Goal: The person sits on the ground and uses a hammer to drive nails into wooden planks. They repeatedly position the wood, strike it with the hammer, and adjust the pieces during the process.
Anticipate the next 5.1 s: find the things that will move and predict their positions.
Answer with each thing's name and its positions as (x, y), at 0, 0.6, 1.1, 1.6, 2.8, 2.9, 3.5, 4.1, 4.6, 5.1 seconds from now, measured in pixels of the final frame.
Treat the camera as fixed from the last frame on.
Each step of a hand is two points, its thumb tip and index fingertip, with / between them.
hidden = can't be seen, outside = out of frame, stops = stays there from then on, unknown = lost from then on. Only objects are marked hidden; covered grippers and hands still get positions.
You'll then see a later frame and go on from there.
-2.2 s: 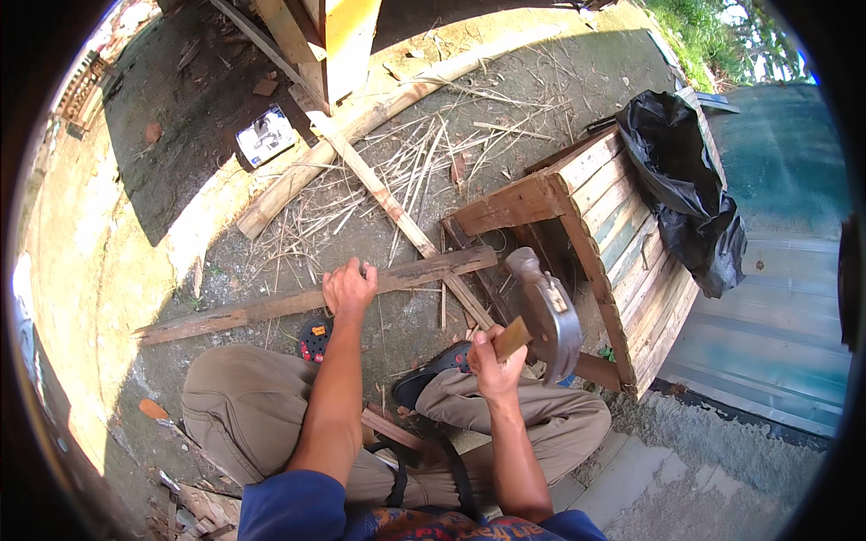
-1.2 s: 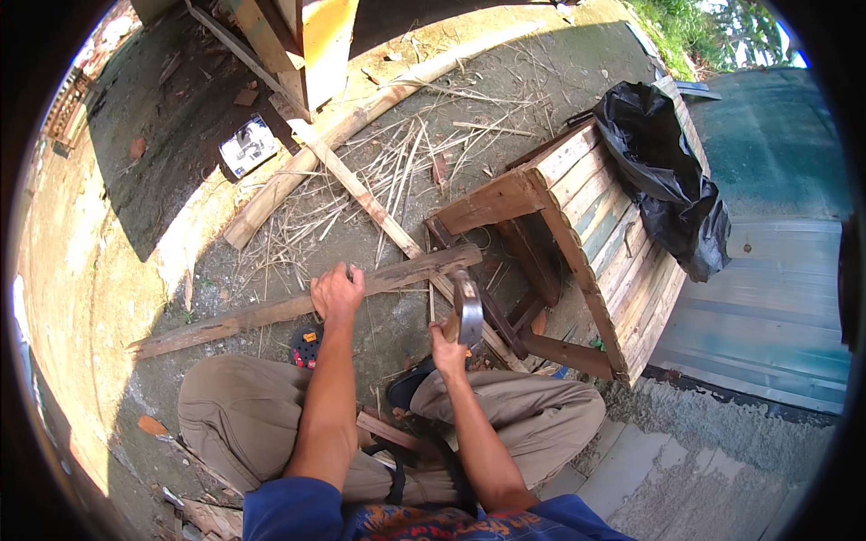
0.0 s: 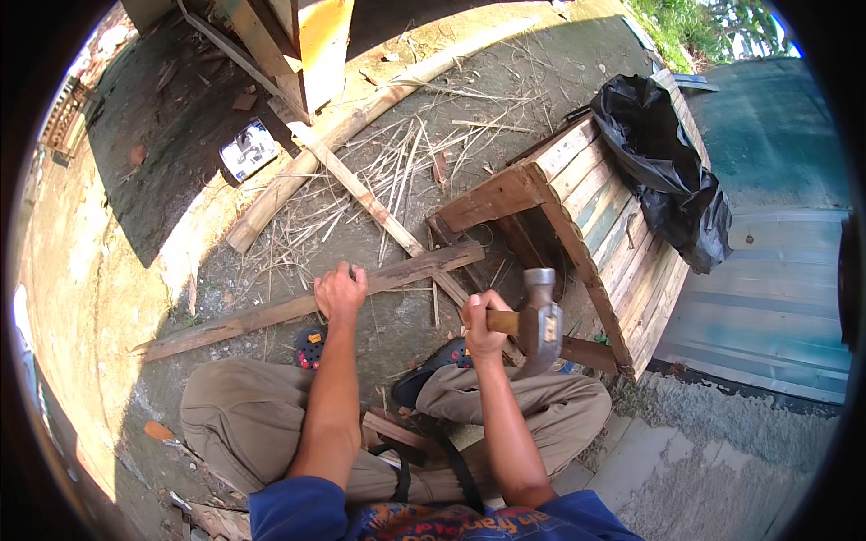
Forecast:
claw hammer with wooden handle: (522, 323) (583, 348) (663, 335) (564, 301) (530, 280) (569, 285) (465, 294) (350, 308) (210, 384) (214, 406)
long weathered wooden plank: (309, 304) (306, 307) (307, 305) (307, 304) (306, 307) (306, 306) (300, 295) (259, 299) stops
small dark nails: (352, 273) (352, 273) (351, 273) (351, 271) (347, 274) (348, 274) hidden hidden (166, 480) (208, 497)
left hand: (356, 268)/(349, 275) (353, 269)/(347, 277) (353, 269)/(347, 276) (353, 270)/(346, 275) (349, 271)/(342, 278) (350, 271)/(343, 278) (356, 259)/(345, 270) (258, 305)/(257, 304) (158, 470)/(167, 459) (200, 493)/(202, 491)
right hand: (470, 304)/(474, 323) (504, 291)/(506, 313) (557, 306)/(552, 332) (500, 323)/(505, 345) (471, 309)/(475, 331) (488, 310)/(490, 334) (438, 313)/(439, 329) (341, 293)/(350, 294) (242, 354)/(251, 338) (241, 370)/(236, 352)

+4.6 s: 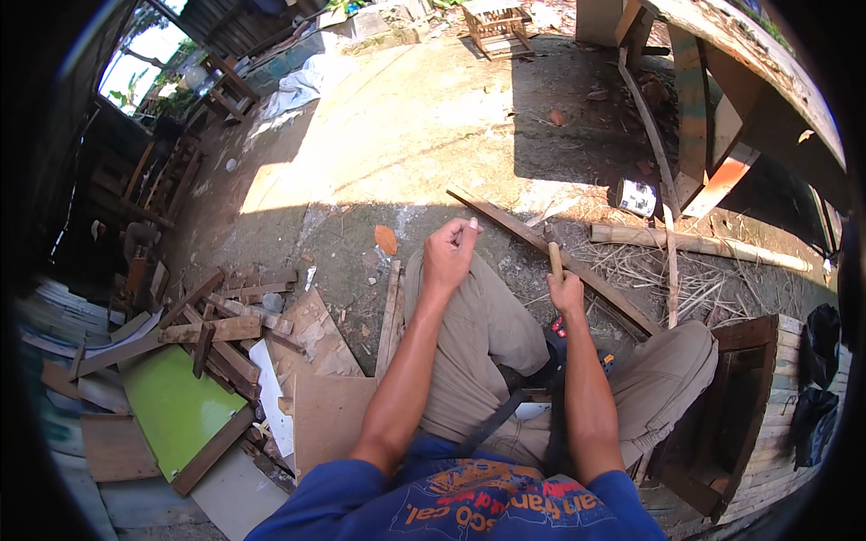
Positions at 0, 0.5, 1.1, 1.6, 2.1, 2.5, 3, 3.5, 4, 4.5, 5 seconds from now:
claw hammer with wooden handle: (553, 254) (508, 271) (517, 289) stops
long weathered wooden plank: (558, 258) (558, 258) (548, 251) (548, 261) (513, 236) (472, 202) stops
small dark nails: (457, 234) (448, 282) (451, 280) (455, 278) hidden hidden hidden hidden hidden hidden hidden
left hand: (476, 223)/(480, 232) (454, 272)/(452, 275) (458, 271)/(455, 278) (462, 270)/(457, 280) (415, 295)/(417, 295) (311, 366)/(305, 361) (253, 379)/(253, 377) (203, 397)/(205, 401) (281, 476)/(285, 482) (318, 490)/(312, 500) (304, 480)/(296, 490)
right hand: (549, 277)/(558, 279) (516, 288)/(524, 277) (580, 286)/(595, 270) (569, 284)/(583, 277) (513, 231)/(520, 229) (355, 282)/(353, 278) (276, 324)/(280, 327) (233, 353)/(246, 352) (249, 439)/(251, 432) (294, 472)/(289, 463) (293, 464)/(290, 453)

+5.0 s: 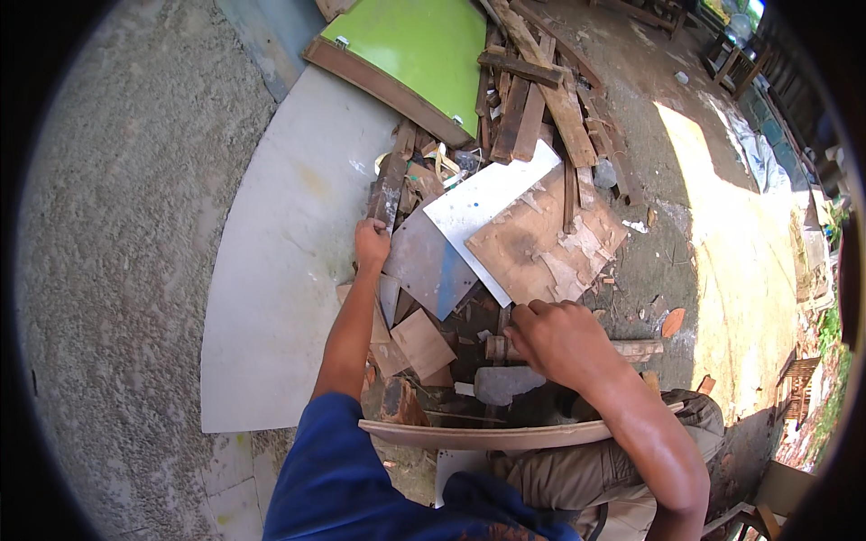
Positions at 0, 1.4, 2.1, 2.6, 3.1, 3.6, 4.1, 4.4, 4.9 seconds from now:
short rough wood slab with one flat face: (424, 181) (416, 182) (418, 192) (432, 149) (609, 170) (797, 391) (742, 504) (732, 497) (791, 373)
left hand: (391, 233)/(369, 218) (427, 198)/(416, 201) (425, 206)/(424, 210) (421, 140)/(405, 137) (567, 102)/(563, 113) unknown
right hand: (513, 335)/(529, 328) (518, 347)/(524, 340) (499, 342)/(505, 342) (498, 327)/(501, 326) (640, 281)/(696, 222) (776, 450)/(772, 407) (715, 529)/(722, 509) (713, 511)/(711, 501) (775, 387)/(778, 385)

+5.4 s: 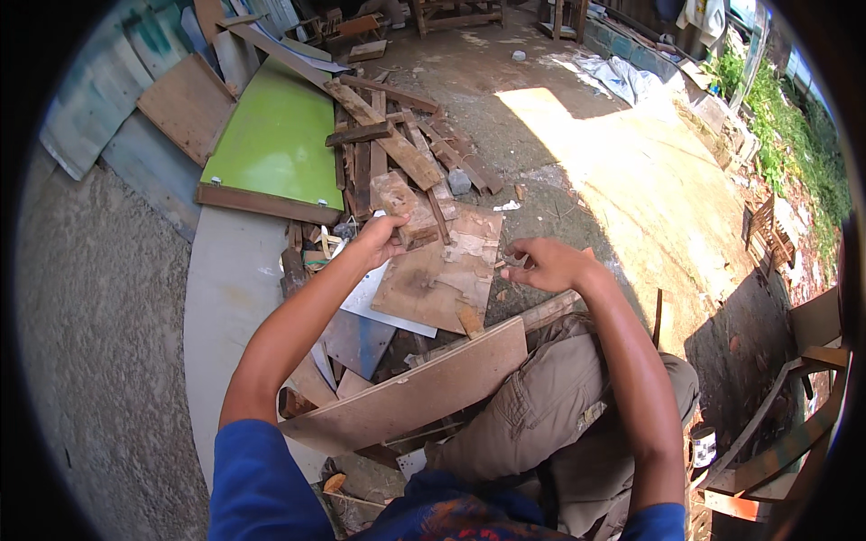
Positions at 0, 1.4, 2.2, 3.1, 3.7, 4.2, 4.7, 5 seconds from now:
short rough wood slab with one flat face: (403, 207) (339, 259) stops
thick rectangular wooden block: hidden hidden (398, 186) (395, 179) (417, 215) (528, 200) (681, 244) (708, 291)
left hand: (410, 213)/(413, 214) (445, 225)/(436, 223) (406, 201)/(398, 190) (404, 177)/(387, 176) (402, 207)/(398, 217) (521, 214)/(516, 199) (672, 263)/(682, 237) (701, 288)/(710, 264)
right hand: (509, 269)/(516, 246) (483, 243)/(482, 225) (488, 251)/(485, 232) (490, 251)/(487, 233) (487, 251)/(485, 233) (553, 220)/(551, 217) (685, 211)/(669, 217) (717, 321)/(713, 320)

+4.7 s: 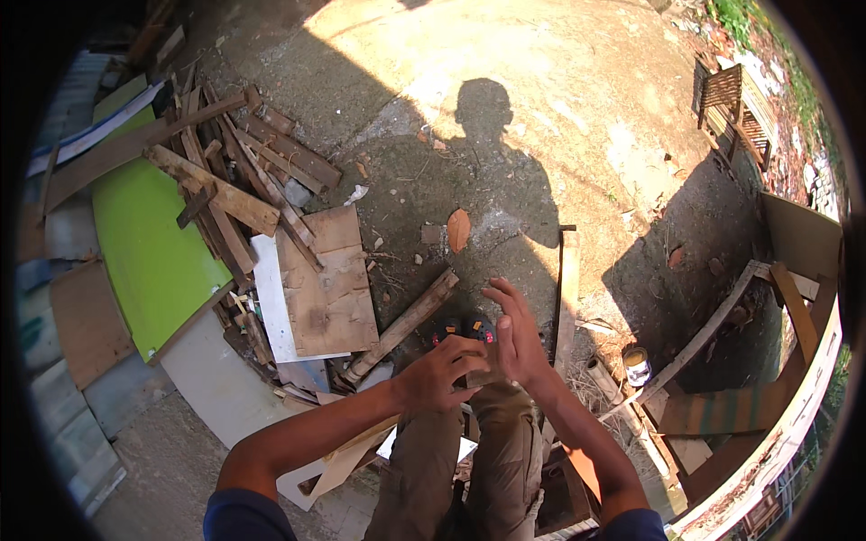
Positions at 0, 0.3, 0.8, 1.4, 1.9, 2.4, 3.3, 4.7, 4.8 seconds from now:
long weathered wooden plank: (567, 311) (567, 311) (567, 311) (548, 347) (548, 350) (591, 367) (572, 376) (571, 387) (574, 385)
thick rectangular wooden block: (484, 365) (522, 404) (524, 433) (558, 418) (569, 421) (559, 435) (551, 460) (550, 470) (553, 469)
left hand: (471, 388)/(485, 362) (494, 427)/(511, 404) (498, 440)/(521, 421) (549, 419)/(562, 401) (562, 421)/(569, 411) (554, 435)/(562, 429) (541, 458)/(550, 457) (549, 469)/(559, 465) (549, 468)/(559, 464)
right hand: (494, 324)/(490, 291) (547, 406)/(557, 386) (551, 461)/(545, 463) (551, 404)/(562, 399) (540, 387)/(560, 381) (569, 407)/(590, 409) (552, 410)/(565, 413) (556, 418)/(570, 422) (556, 417)/(571, 422)

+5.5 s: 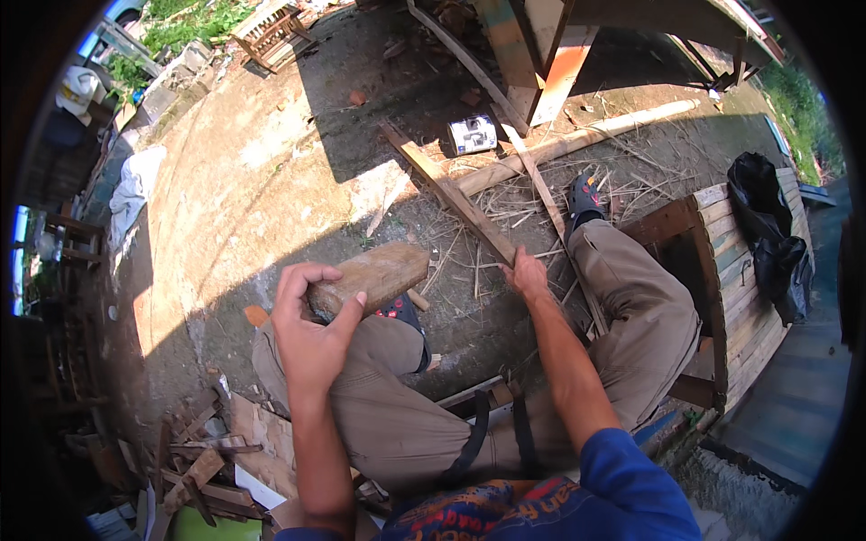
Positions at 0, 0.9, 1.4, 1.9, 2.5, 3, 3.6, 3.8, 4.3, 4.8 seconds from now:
long weathered wooden plank: (497, 242) (478, 243) (464, 261) (444, 248) (450, 259) (461, 256) (450, 258) stops
thick rectangular wooden block: (371, 279) (417, 287) (415, 276) (419, 268) (400, 264) (376, 257) (390, 256) (383, 250) (395, 250) (426, 227)
left hand: (356, 298)/(336, 279) (419, 296)/(413, 266) (415, 284)/(404, 257) (416, 279)/(408, 250) (399, 273)/(387, 244) (372, 265)/(355, 240) (388, 261)/(372, 235) (381, 256)/(364, 231) (389, 249)/(371, 220) (415, 258)/(395, 222)
right hand: (501, 267)/(520, 256) (481, 279)/(496, 261) (468, 294)/(480, 274) (454, 273)/(464, 256) (461, 281)/(479, 260) (488, 290)/(491, 272) (487, 268)/(498, 254) (501, 249)/(505, 234) (469, 248)/(480, 184) (481, 243)/(469, 193)

